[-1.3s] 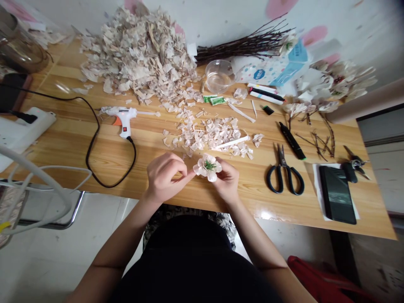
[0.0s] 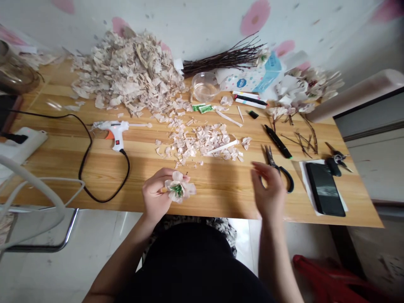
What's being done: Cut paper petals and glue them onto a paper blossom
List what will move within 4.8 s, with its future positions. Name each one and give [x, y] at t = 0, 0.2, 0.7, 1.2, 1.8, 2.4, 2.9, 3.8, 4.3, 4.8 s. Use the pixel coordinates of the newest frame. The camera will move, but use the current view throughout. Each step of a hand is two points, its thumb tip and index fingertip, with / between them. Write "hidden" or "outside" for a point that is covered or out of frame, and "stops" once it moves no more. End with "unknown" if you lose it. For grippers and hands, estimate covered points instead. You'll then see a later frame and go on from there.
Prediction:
paper blossom with green center on a twig: [179, 189] [181, 184] [189, 174] [189, 168] [190, 179] [181, 181] [184, 183] [185, 184] [185, 184] [184, 180]
large black scissors: [273, 166] [274, 168] [276, 172] [231, 200] [211, 199] [221, 216] [218, 215] [218, 214] [219, 215] [219, 204]
left hand: [185, 182]/[188, 182] [186, 178]/[188, 178] [189, 175]/[188, 177] [189, 173]/[187, 175] [184, 176]/[186, 181] [179, 175]/[180, 181] [179, 175]/[181, 185] stops
right hand: [253, 172]/[251, 166] [272, 179]/[280, 179] [268, 183]/[285, 184] [243, 219]/[211, 204] [227, 220]/[195, 207] [259, 238]/[212, 241] [253, 233]/[211, 238] [246, 230]/[212, 238] [246, 234]/[216, 240] [243, 226]/[208, 227]

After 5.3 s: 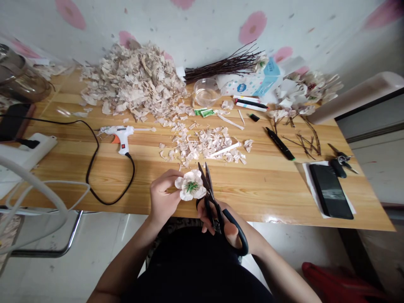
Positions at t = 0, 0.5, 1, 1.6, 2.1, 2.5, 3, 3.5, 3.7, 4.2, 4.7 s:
paper blossom with green center on a twig: [191, 185] [192, 181] [195, 178] [215, 211] [222, 226] [223, 228] [214, 198] [212, 195] [213, 196] [212, 204] [210, 203]
large black scissors: [213, 203] [262, 180] [286, 174] stops
left hand: [189, 181]/[189, 187] [189, 182]/[188, 185] [196, 182]/[191, 180] [204, 201]/[210, 201] [210, 212]/[212, 212] [213, 210]/[215, 213] [209, 195]/[207, 199] [218, 195]/[212, 199] [217, 199]/[211, 190] [217, 205]/[211, 200] [214, 205]/[209, 200]
right hand: [240, 231]/[201, 219] [248, 177]/[250, 183] [276, 180]/[287, 185] [251, 196]/[244, 187] [232, 239]/[224, 225] [249, 262]/[223, 225] [236, 188]/[220, 187] [201, 200]/[210, 206] [205, 195]/[211, 202] [205, 198]/[207, 204] [204, 198]/[206, 206]

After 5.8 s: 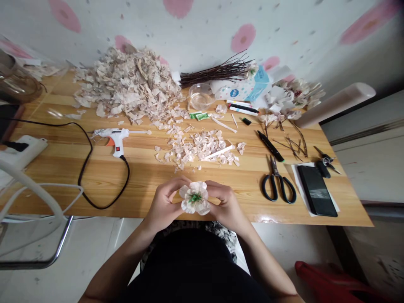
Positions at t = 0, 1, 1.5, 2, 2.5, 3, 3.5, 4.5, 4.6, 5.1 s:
paper blossom with green center on a twig: [195, 198] [196, 174] [196, 178] [194, 178] stops
small pale pink paper petal piece: hidden hidden hidden hidden hidden [182, 112] [182, 123] [183, 137] [184, 137] [186, 139]
right hand: [195, 199]/[193, 206] [208, 181]/[201, 180] [211, 181]/[205, 176] [214, 158]/[209, 156] [173, 113]/[175, 109] [179, 112]/[181, 110] [179, 120]/[182, 126] [184, 135]/[187, 139] [184, 136]/[187, 141] [279, 178]/[284, 178]

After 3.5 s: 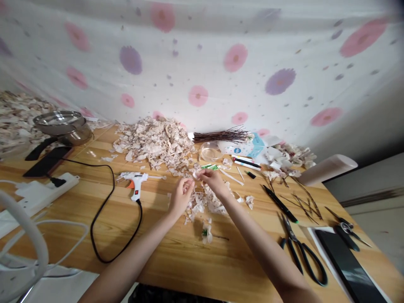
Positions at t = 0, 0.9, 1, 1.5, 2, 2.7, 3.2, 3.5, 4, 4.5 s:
large black scissors: [295, 244] [295, 244] [295, 244] [292, 242] [295, 247] [214, 198] [203, 209] [203, 206] [204, 205] [207, 206]
small pale pink paper petal piece: [197, 173] [197, 186] [198, 186] [201, 190] [199, 188] [192, 182] [189, 179] [190, 180] [193, 181] [193, 182]
left hand: [193, 184]/[193, 182] [197, 186]/[198, 186] [198, 187]/[199, 188] [204, 190]/[200, 196] [201, 187]/[198, 194] [192, 180]/[191, 185] [189, 180]/[186, 184] [194, 182]/[190, 189] [195, 184]/[193, 190] [196, 184]/[194, 189]
right hand: [195, 171]/[196, 176] [199, 186]/[201, 189] [199, 186]/[200, 190] [300, 246]/[306, 246] [291, 253]/[306, 265] [212, 203]/[205, 205] [194, 213]/[195, 214] [196, 210]/[195, 212] [202, 207]/[197, 216] [206, 212]/[204, 220]

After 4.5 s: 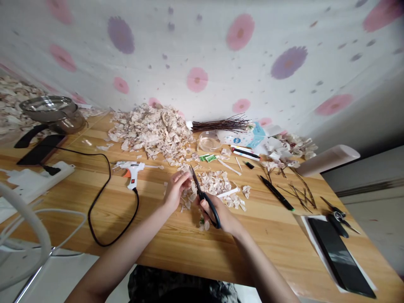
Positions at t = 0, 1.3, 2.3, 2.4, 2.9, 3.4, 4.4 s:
large black scissors: [202, 195] [207, 200] [210, 201] [210, 201] [210, 200] [210, 201] [218, 198]
small pale pink paper petal piece: [189, 171] [191, 173] [189, 176] [189, 177] [190, 175] [192, 179] [196, 185]
left hand: [191, 173]/[190, 178] [194, 176]/[191, 180] [195, 182]/[192, 183] [195, 182]/[191, 183] [194, 179]/[190, 182] [199, 186]/[195, 188] [199, 189]/[195, 191]
right hand: [201, 201]/[199, 208] [206, 204]/[203, 212] [204, 206]/[211, 214] [204, 206]/[212, 213] [208, 206]/[211, 214] [208, 207]/[210, 215] [208, 198]/[219, 207]

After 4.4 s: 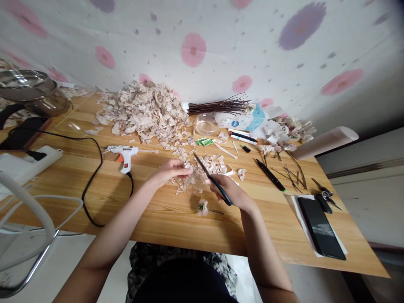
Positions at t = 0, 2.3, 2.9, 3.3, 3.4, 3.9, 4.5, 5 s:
large black scissors: [211, 179] [205, 182] [208, 182] [208, 188] stops
left hand: [193, 173]/[190, 175] [194, 165]/[192, 166] [191, 165]/[189, 168] [193, 171]/[190, 173] [193, 173]/[190, 175] [194, 176]/[189, 178] [192, 167]/[190, 168] [196, 173]/[191, 176]
right hand: [202, 180]/[213, 189] [206, 187]/[205, 197] [208, 189]/[212, 197] [208, 195]/[209, 200] [208, 195]/[210, 201] [208, 197]/[215, 202] [209, 192]/[211, 198] [204, 193]/[209, 197]

